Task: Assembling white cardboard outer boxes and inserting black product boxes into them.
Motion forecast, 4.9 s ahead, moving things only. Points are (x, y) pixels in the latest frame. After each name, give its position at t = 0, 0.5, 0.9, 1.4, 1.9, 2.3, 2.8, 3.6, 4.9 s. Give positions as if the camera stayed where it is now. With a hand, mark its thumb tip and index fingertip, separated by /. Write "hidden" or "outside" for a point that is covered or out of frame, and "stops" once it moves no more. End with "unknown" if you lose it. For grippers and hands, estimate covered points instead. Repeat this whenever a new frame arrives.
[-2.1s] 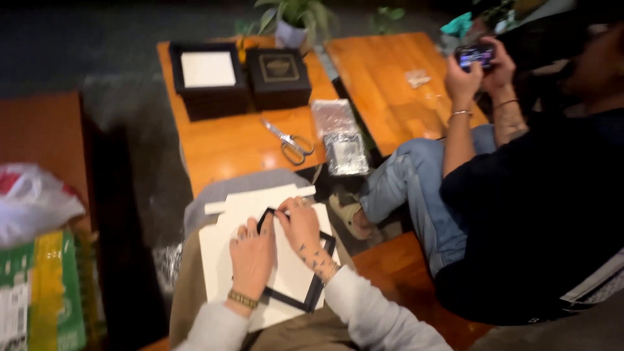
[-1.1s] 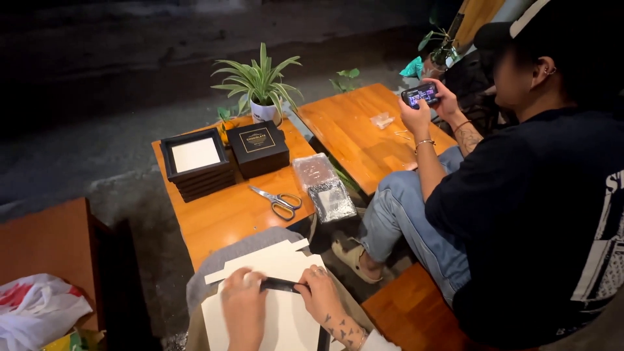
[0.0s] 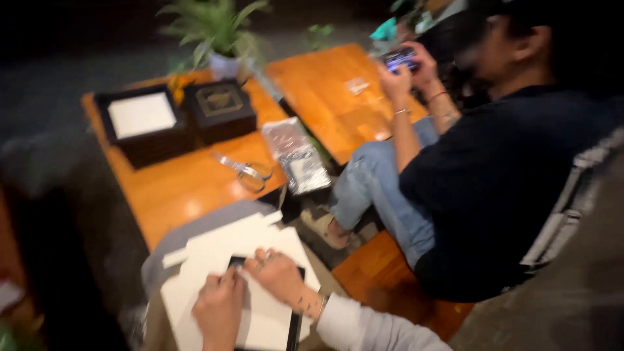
black chocolate box lid with gold print: (263, 307) (257, 307) (263, 306) (260, 306) (243, 313) (240, 316) (242, 318) (243, 312) (236, 316)
left hand: (233, 271)/(233, 271) (232, 272)/(229, 277) (232, 272)/(231, 268) (230, 265)/(226, 282) (231, 266)/(232, 264) (231, 264)/(227, 266) (231, 266)/(223, 274) (226, 266)/(232, 260) (226, 264)/(226, 264)
right hand: (247, 263)/(255, 265) (244, 260)/(246, 259) (246, 255)/(248, 265) (241, 256)/(250, 262) (242, 260)/(248, 259) (240, 261)/(243, 261) (244, 260)/(244, 263) (255, 262)/(242, 250) (238, 259)/(238, 260)

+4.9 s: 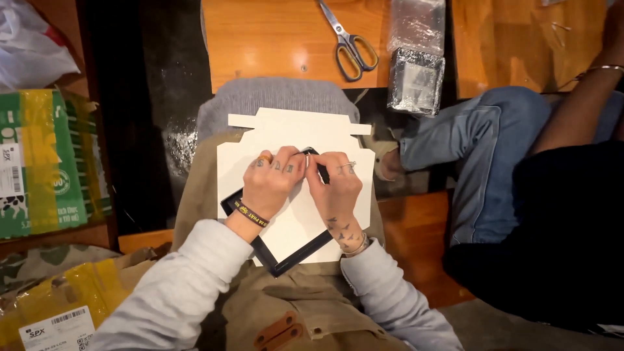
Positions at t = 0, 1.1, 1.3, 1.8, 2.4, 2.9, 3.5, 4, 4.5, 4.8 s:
black chocolate box lid with gold print: (288, 214) (294, 212) (290, 216) (301, 239) (378, 282) (322, 189) (312, 184) (334, 179) (350, 154) (326, 144)
left hand: (298, 156)/(297, 156) (300, 163)/(299, 147) (302, 158)/(308, 153) (317, 187)/(334, 184) (401, 293)/(412, 291) (257, 139)/(263, 113) (246, 129)/(254, 128) (272, 91)/(281, 85) (287, 66)/(295, 30) (270, 70)/(279, 63)
right hand: (313, 158)/(313, 160) (319, 162)/(325, 151) (317, 157)/(316, 148) (331, 192)/(337, 175) (409, 279)/(419, 281) (398, 173)/(402, 155) (380, 114)/(350, 122) (411, 102)/(381, 107) (460, 83)/(420, 86) (431, 77)/(395, 80)

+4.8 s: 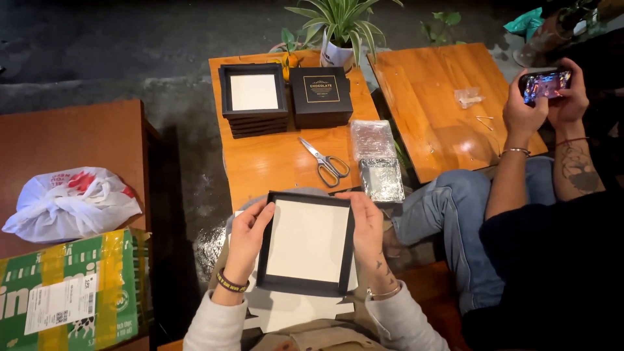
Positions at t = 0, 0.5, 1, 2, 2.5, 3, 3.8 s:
black chocolate box lid with gold print: (306, 243) (293, 243) (312, 223) (306, 243) (304, 243) (297, 239) (325, 242)
left hand: (268, 205)/(273, 198) (263, 205)/(263, 202) (288, 199)/(268, 172) (265, 209)/(277, 201) (261, 214)/(271, 206) (256, 208)/(264, 201) (291, 236)/(293, 242)
right hand: (359, 195)/(340, 199) (337, 203)/(320, 205) (345, 207)/(339, 206) (353, 203)/(344, 205) (352, 204)/(343, 209) (340, 220)/(333, 214) (384, 211)/(375, 198)

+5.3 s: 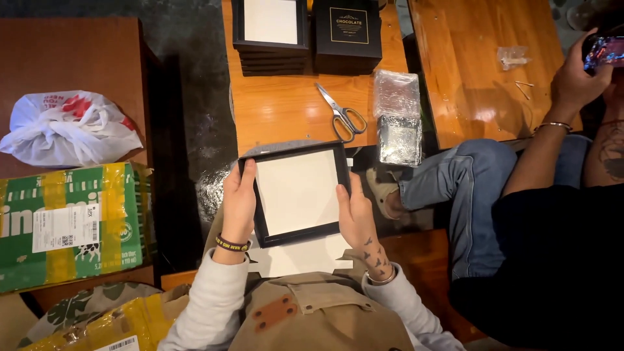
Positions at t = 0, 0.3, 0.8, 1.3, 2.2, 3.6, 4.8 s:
black chocolate box lid with gold print: (296, 193) (314, 202) (335, 194) (329, 163) (312, 236) (372, 195) (306, 204)
left hand: (247, 155)/(261, 160) (269, 167)/(272, 163) (299, 160)/(300, 156) (285, 174)/(279, 144) (317, 237)/(317, 185) (216, 47)/(222, 59) (239, 235)/(233, 217)
right hand: (344, 186)/(338, 178) (360, 166)/(364, 143) (373, 168)/(381, 157) (363, 192)/(366, 170) (324, 243)/(327, 215) (390, 198)/(396, 185) (331, 192)/(340, 170)

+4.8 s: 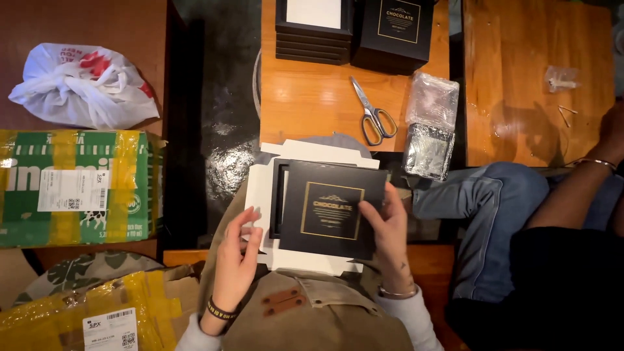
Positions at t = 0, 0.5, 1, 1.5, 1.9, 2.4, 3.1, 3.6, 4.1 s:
black chocolate box lid with gold print: (331, 210) (317, 204) (314, 218) (313, 237) (315, 239) (318, 243) (333, 231) (323, 223) (325, 224)
black box tray with white interior: (304, 200) (315, 201) (311, 206) (313, 225) (314, 228) (315, 228) (320, 222) (316, 222) hidden
left hand: (258, 232)/(253, 210) (279, 229)/(267, 201) (280, 196)/(262, 170) (275, 210)/(270, 187) (284, 207)/(276, 192) (284, 199)/(281, 190) (282, 186)/(289, 175) (273, 175)/(290, 175) (297, 205)/(292, 182)
right hand: (360, 202)/(372, 179) (351, 196)/(366, 176) (350, 191)/(357, 181) (361, 217)/(366, 192) (361, 217)/(367, 201) (361, 224)/(369, 217) (382, 200)/(385, 194) (367, 193)/(371, 187) (368, 196)/(377, 189)

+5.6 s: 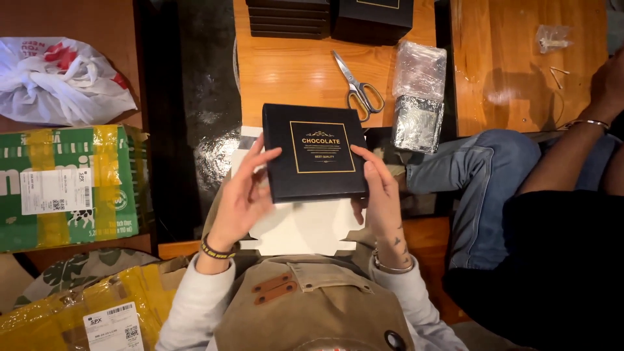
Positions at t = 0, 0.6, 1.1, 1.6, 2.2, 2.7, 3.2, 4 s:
black chocolate box lid with gold print: (318, 151) (306, 153) (322, 180) (321, 184) (312, 177) (322, 137) (339, 127) outside
left hand: (278, 203)/(270, 151) (270, 194)/(266, 161) (273, 209)/(271, 168) (267, 198)/(277, 172) (272, 212)/(275, 190) (250, 161)/(257, 138) (282, 172)/(296, 162) (247, 163)/(254, 151)
right hand: (371, 163)/(356, 146) (347, 196)/(346, 169) (365, 190)/(366, 167) (368, 186)/(364, 167) (397, 191)/(369, 175) (361, 185)/(401, 135) (390, 143)/(383, 145) outside

